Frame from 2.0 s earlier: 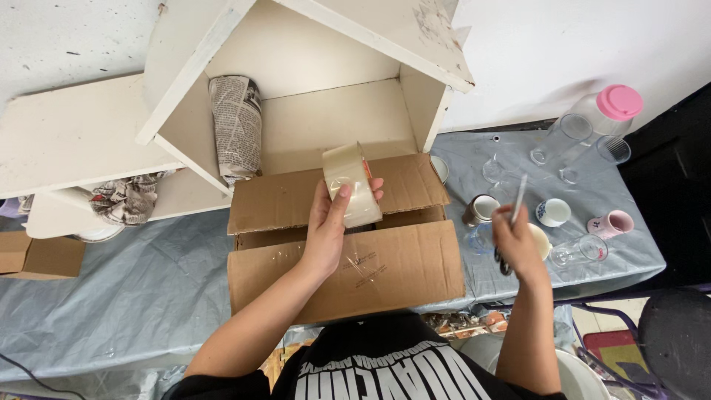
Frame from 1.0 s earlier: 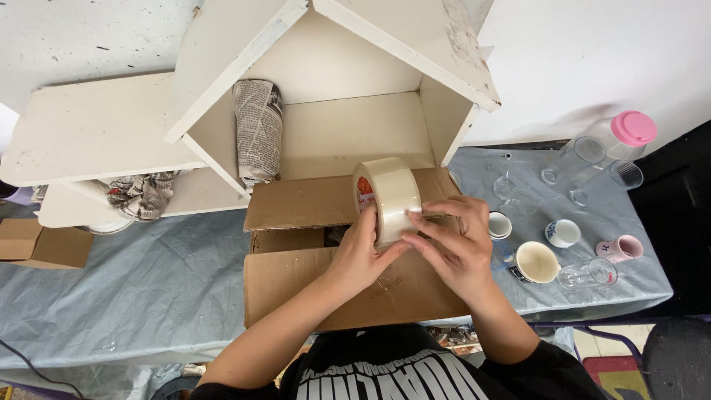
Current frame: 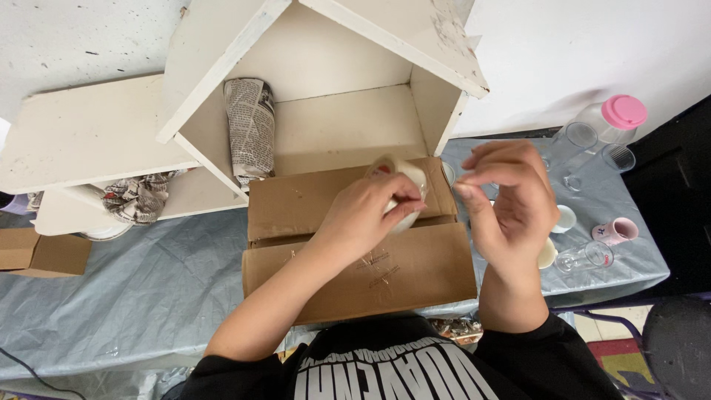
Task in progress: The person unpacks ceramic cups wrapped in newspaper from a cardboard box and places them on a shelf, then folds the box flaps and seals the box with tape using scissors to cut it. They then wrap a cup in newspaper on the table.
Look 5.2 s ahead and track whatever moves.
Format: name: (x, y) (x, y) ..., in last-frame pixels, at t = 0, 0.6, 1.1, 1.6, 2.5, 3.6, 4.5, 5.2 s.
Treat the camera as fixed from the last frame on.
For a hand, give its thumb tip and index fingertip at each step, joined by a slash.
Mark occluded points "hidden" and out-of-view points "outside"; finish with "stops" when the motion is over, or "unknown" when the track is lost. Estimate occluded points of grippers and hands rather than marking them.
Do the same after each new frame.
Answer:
roll of clear packing tape: (400, 189) (383, 176) (375, 187) (368, 193) (373, 192) (370, 193) (449, 211) (368, 196)
left hand: (421, 211)/(412, 191) (392, 170)/(375, 139) (375, 164)/(374, 147) (372, 170)/(372, 159) (359, 167)/(361, 159) (365, 168)/(363, 160) (270, 202)/(253, 204) (262, 210)/(263, 214)
right hand: (452, 182)/(468, 178) (375, 216)/(379, 189) (373, 230)/(374, 200) (369, 236)/(369, 216) (378, 236)/(377, 213) (374, 239)/(376, 207) (458, 205)/(500, 181) (381, 194)/(385, 177)

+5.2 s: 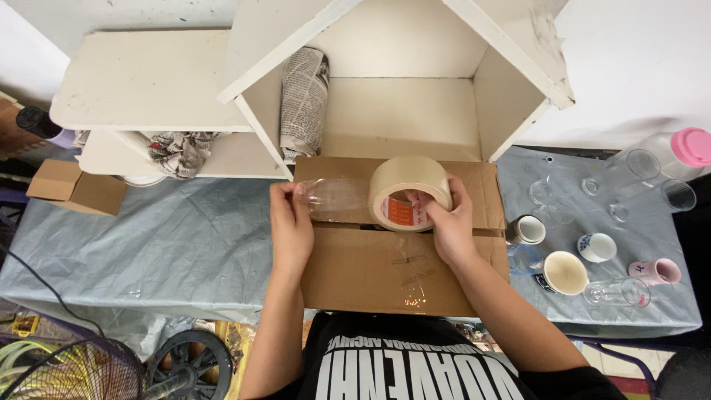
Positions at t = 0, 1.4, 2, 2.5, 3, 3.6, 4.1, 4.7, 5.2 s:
roll of clear packing tape: (409, 194) (324, 204) (349, 201) (468, 213) (514, 231) (542, 249) (513, 246) (499, 251) (477, 259)
large brown cardboard box: (400, 236) (406, 224) (399, 225) (398, 230) (395, 234) (394, 239) (390, 238) (380, 242) (376, 241)
left hand: (301, 191)/(300, 194) (301, 217)/(305, 219) (296, 201)/(303, 188) (293, 204)/(302, 189) (296, 225)/(319, 192) (324, 237)/(325, 196) (414, 291)/(407, 218) (488, 262)/(494, 240) (444, 222)/(447, 186)
right hand: (424, 195)/(431, 178) (341, 222)/(334, 175) (366, 222)/(364, 170) (470, 238)/(465, 183) (521, 258)/(503, 195) (542, 269)/(536, 228) (510, 261)/(504, 219) (510, 262)/(510, 230) (474, 273)/(491, 233)

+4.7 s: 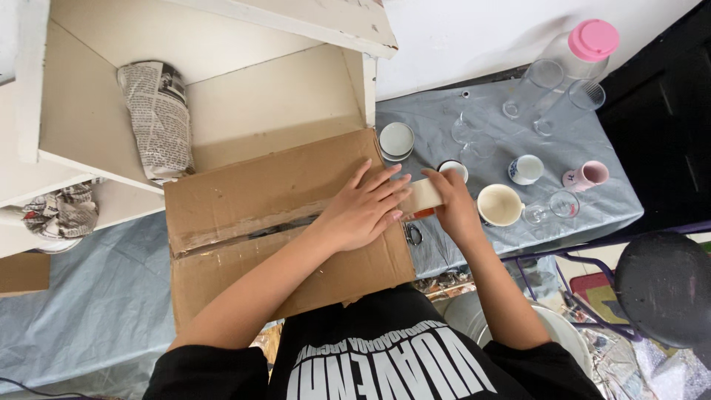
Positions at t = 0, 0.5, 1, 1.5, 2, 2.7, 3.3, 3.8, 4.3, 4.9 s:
roll of clear packing tape: (423, 198) (406, 212) (419, 207) (419, 207) (419, 207) (407, 215) (419, 213) (428, 213) (457, 192) (492, 148)
black-handled scissors: (411, 228) (411, 228) (411, 228) (411, 228) (411, 228) (409, 237) (452, 299) (425, 247) (409, 264) (416, 239)
large brown cardboard box: (287, 231) (282, 232) (277, 237) (276, 232) (278, 233) (271, 242) (271, 242) (271, 242) (271, 242) (278, 239)
left hand: (400, 216)/(405, 191) (347, 190)/(343, 152) (174, 229)/(174, 242) (171, 240)/(187, 249) (386, 201)/(379, 173) (424, 217)/(409, 205) (435, 207)/(419, 200) (438, 212)/(421, 203) (462, 192)/(453, 185) (487, 149)/(478, 141)
right hand: (438, 204)/(426, 174) (410, 226)/(411, 183) (403, 222)/(385, 191) (395, 215)/(381, 188) (413, 242)/(410, 237) (400, 238)/(417, 230) (461, 312)/(452, 335) (434, 254)/(425, 286) (405, 280)/(420, 288) (397, 226)/(383, 194)

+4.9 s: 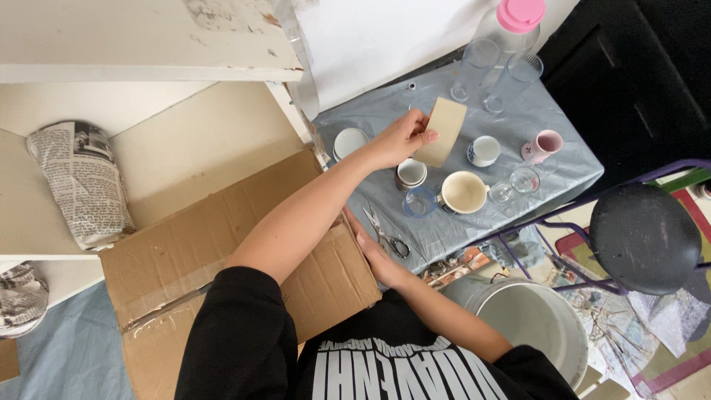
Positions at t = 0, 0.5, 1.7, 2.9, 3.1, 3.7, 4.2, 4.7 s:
roll of clear packing tape: (440, 132) (445, 119) (259, 110) outside outside outside outside (18, 365)
left hand: (436, 134)/(428, 127) (439, 129)/(431, 119) (360, 138)/(309, 58) outside (23, 331)/outside outside outside (98, 320)/(81, 292)
right hand: (358, 231)/(341, 201) (446, 186)/(435, 171) (414, 199)/(415, 194) (377, 188)/(380, 202) (334, 163)/(344, 185) (341, 149)/(342, 160) (377, 140)/(385, 155) (383, 163)/(390, 172)

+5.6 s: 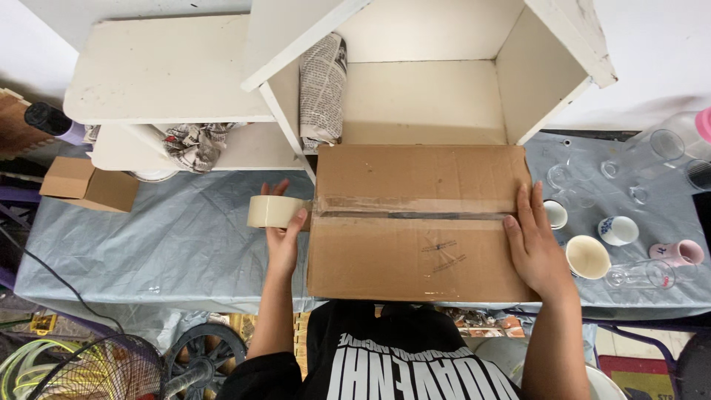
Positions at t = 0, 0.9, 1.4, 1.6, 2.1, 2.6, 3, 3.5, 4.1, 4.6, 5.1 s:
roll of clear packing tape: (278, 212) (294, 224) (288, 232) (281, 233) (268, 238) (266, 238) (270, 234) (294, 227) (290, 232) (245, 239) (217, 242)
black-handled scissors: hidden hidden hidden hidden hidden (512, 279) (533, 210) (554, 268) (317, 298) (321, 274) (282, 263)
left hand: (302, 209)/(265, 182) (319, 218)/(296, 196) (314, 221)/(305, 200) (294, 220)/(297, 204) (290, 225)/(289, 209) (287, 225)/(291, 215) (291, 221)/(297, 213) (302, 218)/(302, 205) (309, 230)/(306, 210) (260, 231)/(263, 217) (237, 235)/(240, 222)
right hand: (512, 220)/(526, 189) (399, 240)/(409, 192) (289, 268)/(315, 245) (279, 275)/(286, 252) (501, 283)/(504, 274) (508, 279)/(501, 274) (526, 196)/(510, 195) (535, 309)/(506, 304) (312, 303)/(316, 332) (315, 279)/(322, 297) (310, 261)/(320, 228)

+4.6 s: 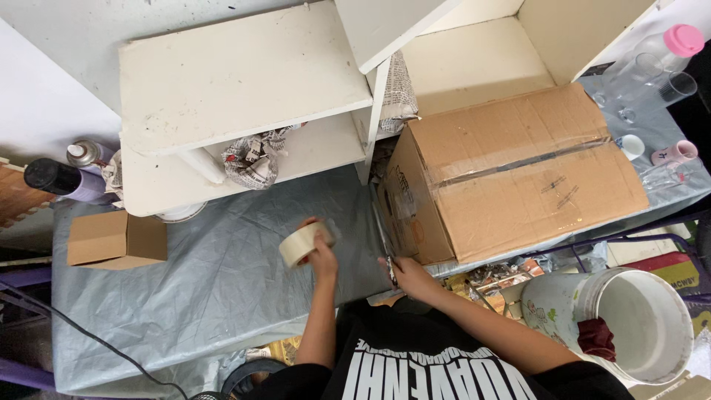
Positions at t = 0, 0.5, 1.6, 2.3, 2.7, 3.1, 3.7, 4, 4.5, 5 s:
roll of clear packing tape: (304, 243) (284, 252) (395, 230) (566, 204) (564, 180) (587, 228) (558, 287) (555, 290) (542, 284) (545, 278)
black-handled scissors: (388, 256) (369, 248) (369, 248) (369, 248) (369, 248) hidden hidden hidden hidden hidden
left hand: (318, 231)/(315, 217) (303, 238)/(301, 225) (454, 245)/(414, 194) (606, 176)/(590, 162) (589, 135)/(582, 132) (611, 91)/(600, 94) (486, 86)/(481, 93) (476, 100)/(462, 107) (462, 105)/(435, 84) (485, 100)/(459, 117)
right hand: (384, 262)/(392, 278) (398, 237)/(396, 203) (440, 197)/(441, 191) (583, 164)/(589, 153) (612, 196)/(616, 172) (578, 265)/(575, 240) (569, 295)/(544, 296) (563, 295)/(542, 296) (549, 303)/(528, 291) (553, 307)/(527, 300)

